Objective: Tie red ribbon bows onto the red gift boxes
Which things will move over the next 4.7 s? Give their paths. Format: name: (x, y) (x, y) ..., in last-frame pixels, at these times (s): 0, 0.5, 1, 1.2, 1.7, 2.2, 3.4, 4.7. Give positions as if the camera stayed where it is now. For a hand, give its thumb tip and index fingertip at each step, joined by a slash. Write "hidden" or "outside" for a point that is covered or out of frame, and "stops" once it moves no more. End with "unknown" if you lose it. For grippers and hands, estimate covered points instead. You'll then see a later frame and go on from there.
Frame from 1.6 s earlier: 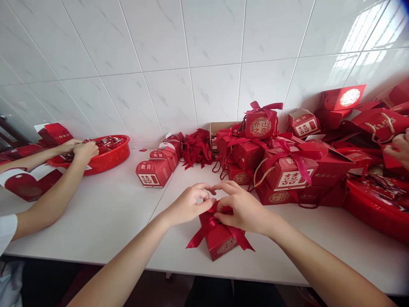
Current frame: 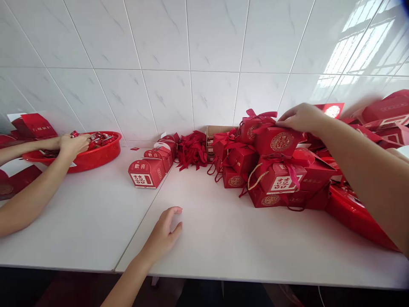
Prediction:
long red satin ribbon: hidden hidden (201, 173) (204, 187) (208, 215) (216, 214) (211, 173) hidden
small red gift box with white double-happiness panel: (146, 173) (146, 173) (146, 173) (146, 173) (146, 173) (162, 181) (207, 209) (205, 214)
left hand: (179, 222)/(182, 212) (207, 191)/(204, 183) (209, 188)/(207, 187) (212, 214)/(211, 209) (193, 230)/(194, 218) (162, 186)/(143, 172) (205, 196)/(206, 196) (192, 202)/(191, 182)
right hand: (272, 123)/(280, 124) (238, 165)/(232, 162) (218, 200)/(212, 197) (220, 202)/(212, 201) (218, 288)/(204, 262) (239, 260)/(233, 263) (217, 193)/(217, 190) unknown

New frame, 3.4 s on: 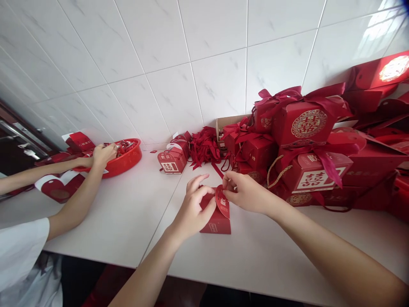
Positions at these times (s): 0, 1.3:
left hand: (214, 198)/(216, 197) (200, 205)/(200, 183)

